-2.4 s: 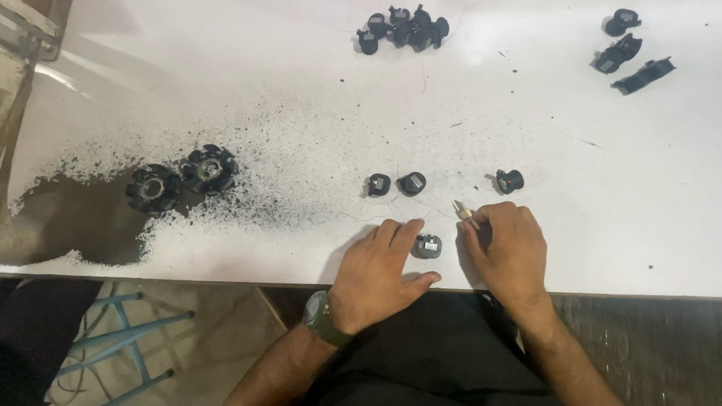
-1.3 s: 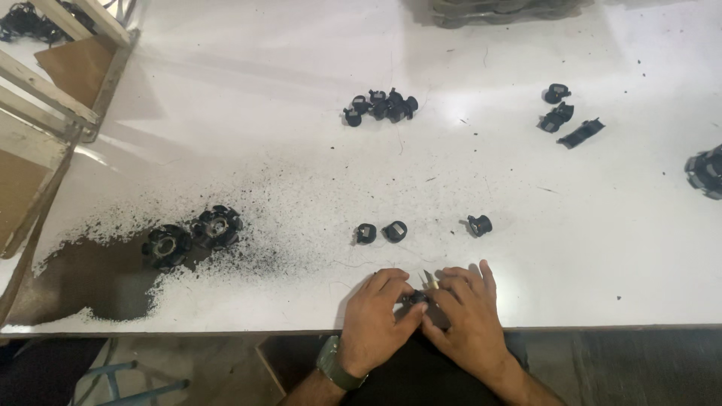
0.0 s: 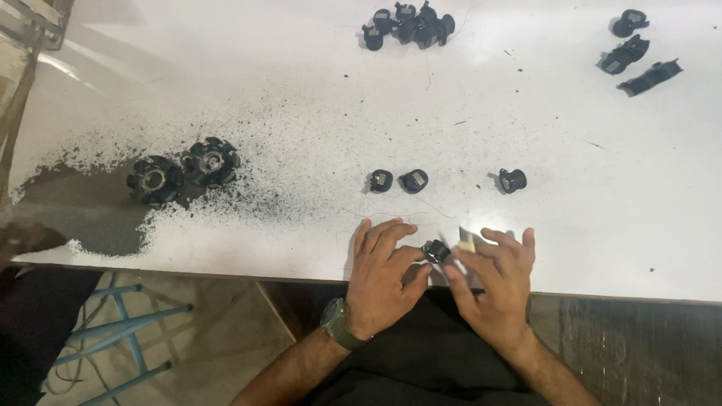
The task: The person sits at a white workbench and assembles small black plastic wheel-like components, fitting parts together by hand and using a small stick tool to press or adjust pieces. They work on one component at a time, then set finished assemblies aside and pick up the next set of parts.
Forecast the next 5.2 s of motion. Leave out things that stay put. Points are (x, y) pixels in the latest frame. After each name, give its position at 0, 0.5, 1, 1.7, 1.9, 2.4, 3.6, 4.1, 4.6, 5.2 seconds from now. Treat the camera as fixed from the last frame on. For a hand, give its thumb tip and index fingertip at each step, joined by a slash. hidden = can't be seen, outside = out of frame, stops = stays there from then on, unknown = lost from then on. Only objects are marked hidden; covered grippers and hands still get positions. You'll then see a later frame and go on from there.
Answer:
small knife tool with taped handle: (467, 244) (453, 277) (453, 279) (452, 285) (451, 283) (458, 232) (456, 241) (456, 239) (459, 280) (459, 284)
left hand: (424, 270)/(420, 258) (422, 267)/(423, 258) (431, 268)/(431, 258) (424, 264)/(425, 255) (423, 264)/(426, 255) (427, 247)/(422, 242) (431, 266)/(430, 260) (422, 257)/(416, 255) (430, 265)/(422, 264) (429, 266)/(422, 264)
right hand: (450, 269)/(458, 254) (444, 277)/(449, 264) (443, 277)/(448, 265) (443, 278)/(443, 270) (443, 276)/(441, 267) (437, 268)/(449, 238) (440, 273)/(450, 247) (440, 274)/(449, 246) (450, 281)/(459, 267) (448, 280)/(454, 270)

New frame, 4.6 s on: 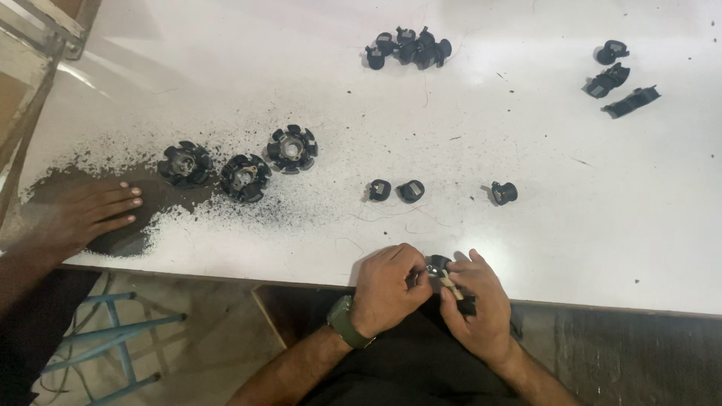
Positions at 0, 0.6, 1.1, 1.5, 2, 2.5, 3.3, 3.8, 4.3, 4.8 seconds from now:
small knife tool with taped handle: (452, 288) (453, 291) (453, 289) (525, 222) (476, 241) (471, 242) (471, 239) (471, 238) (474, 238) (466, 254)
small black plastic bobbin: (438, 265) (438, 266) (439, 262) (508, 209) (570, 206) stops
small black plastic bobbin: (379, 189) (379, 189) (379, 189) (379, 189) (379, 189) (379, 189) (379, 189) (379, 189) (378, 191) (410, 256)
left hand: (424, 272)/(417, 271) (424, 273)/(417, 271) (426, 273)/(419, 269) (427, 276)/(426, 273) (424, 275)/(425, 272) (374, 251)/(372, 249) (383, 256)/(379, 253) (329, 256)/(322, 254) (382, 195)/(365, 174) (411, 268)/(408, 246)
right hand: (444, 289)/(453, 275) (442, 288)/(448, 277) (443, 286)/(443, 275) (516, 224)/(524, 211) (482, 257)/(475, 247) (481, 259)/(471, 250) (476, 253)/(471, 244) (468, 253)/(470, 244) (470, 252)/(473, 243) (453, 267)/(459, 247)

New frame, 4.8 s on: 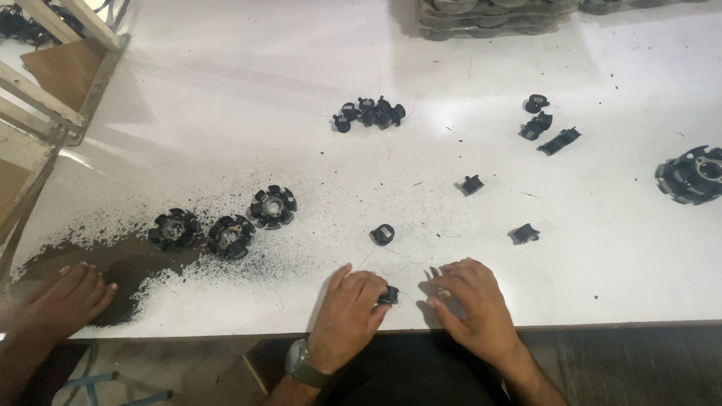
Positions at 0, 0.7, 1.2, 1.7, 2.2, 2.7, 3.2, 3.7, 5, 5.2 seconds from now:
small knife tool with taped handle: (440, 288) (431, 288) (433, 322) (433, 329) (432, 330) (434, 336) (426, 332) (427, 286) stops
small black plastic bobbin: (388, 295) (414, 301) (413, 301) (413, 301) (413, 302) (413, 303) (408, 303) (414, 301) stops
left hand: (391, 307)/(386, 285) (404, 321)/(405, 306) (408, 317)/(403, 307) (406, 320)/(403, 313) (406, 317)/(402, 310) (405, 317)/(403, 310) (398, 320)/(398, 311) (405, 311)/(410, 289) (404, 305)/(402, 300) (398, 311)/(395, 309)
right hand: (430, 302)/(433, 282) (417, 319)/(426, 293) (430, 327)/(436, 312) (424, 327)/(425, 315) (424, 327)/(426, 318) (422, 331)/(423, 325) (417, 331)/(412, 320) (416, 319)/(423, 291) (422, 325)/(428, 301) (423, 324)/(428, 299)

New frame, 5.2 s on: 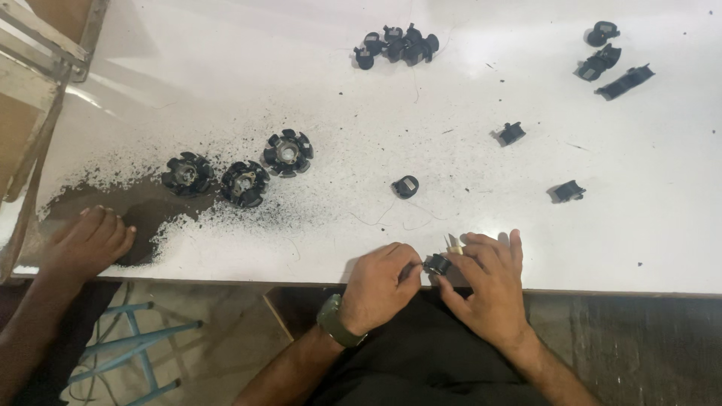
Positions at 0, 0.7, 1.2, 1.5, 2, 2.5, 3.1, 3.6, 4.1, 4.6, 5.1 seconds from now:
small knife tool with taped handle: (455, 246) (459, 294) (460, 293) (473, 273) (488, 231) (449, 238) (452, 241) (462, 251) (449, 281) stops
small black plastic bobbin: (437, 264) (442, 267) (444, 267) (457, 245) (560, 156) stops
small black plastic bobbin: (405, 186) (405, 186) (405, 186) (405, 186) (407, 199) (429, 256) stops
left hand: (418, 268)/(415, 266) (429, 276)/(420, 274) (430, 277)/(421, 274) (418, 263)/(411, 261) (414, 210)/(406, 197) (429, 278)/(423, 242) (418, 277)/(420, 269) (434, 287)/(409, 265) (421, 276)/(416, 267) (420, 278)/(417, 272) (416, 267)/(413, 264)
right hand: (443, 281)/(450, 257) (450, 288)/(454, 279) (449, 290)/(450, 279) (466, 271)/(469, 259) (488, 248)/(481, 237) (438, 272)/(443, 245) (440, 271)/(448, 251) (452, 268)/(451, 259) (440, 280)/(441, 267) stops

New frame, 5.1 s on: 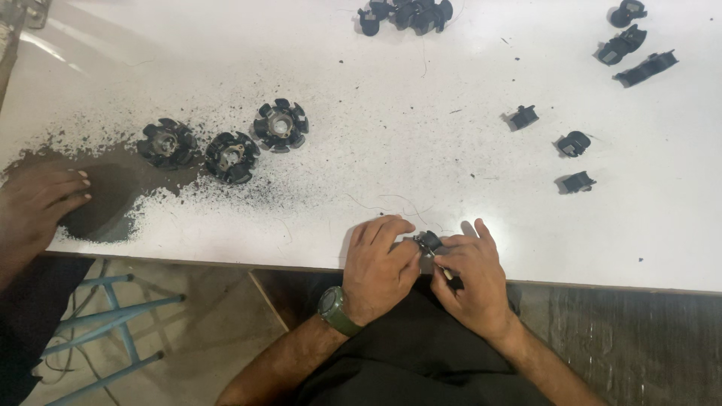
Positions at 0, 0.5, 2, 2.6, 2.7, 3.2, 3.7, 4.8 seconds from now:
small knife tool with taped handle: (447, 273) (446, 277) (447, 225) (448, 227) (448, 227) (446, 229) (450, 225) (521, 208)
small black plastic bobbin: (428, 241) (427, 243) (429, 242) (432, 243) (429, 242) (433, 246) (429, 244) (503, 194)
left hand: (415, 255)/(412, 251) (414, 257)/(414, 251) (409, 252)/(408, 244) (418, 253)/(418, 246) (414, 249)/(411, 242) (423, 244)/(421, 237) (411, 248)/(405, 245) (419, 256)/(416, 253)
right hand: (437, 268)/(441, 259) (434, 269)/(436, 265) (432, 257)/(442, 234) (432, 259)/(440, 234) (432, 260)/(440, 235) (431, 265)/(438, 236) (434, 262)/(441, 233) (510, 213)/(521, 201)

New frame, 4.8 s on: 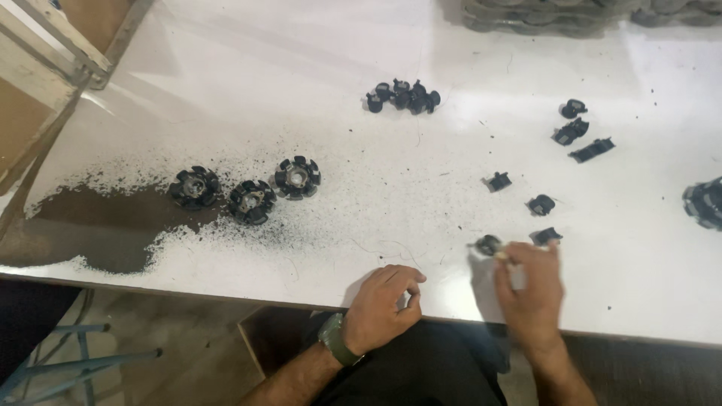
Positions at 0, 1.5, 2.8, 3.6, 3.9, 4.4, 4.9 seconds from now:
small knife tool with taped handle: (503, 257) (486, 278) (449, 314) (445, 310) (445, 309) (446, 311) (448, 301)
black wheel-like stator: (297, 177) (366, 208) (418, 289) (417, 288) (418, 287) stops
left hand: (414, 297)/(411, 294) (384, 249)/(370, 178) (420, 295)/(420, 284) (420, 302)/(420, 293) (420, 292)/(417, 287) (417, 291)/(416, 285) (416, 283)/(418, 270)
right hand: (494, 262)/(503, 251) (486, 285)/(484, 283) (438, 308)/(444, 297) (438, 306)/(440, 293) (439, 305)/(441, 292) (437, 308)/(440, 295) (441, 297)/(446, 288)

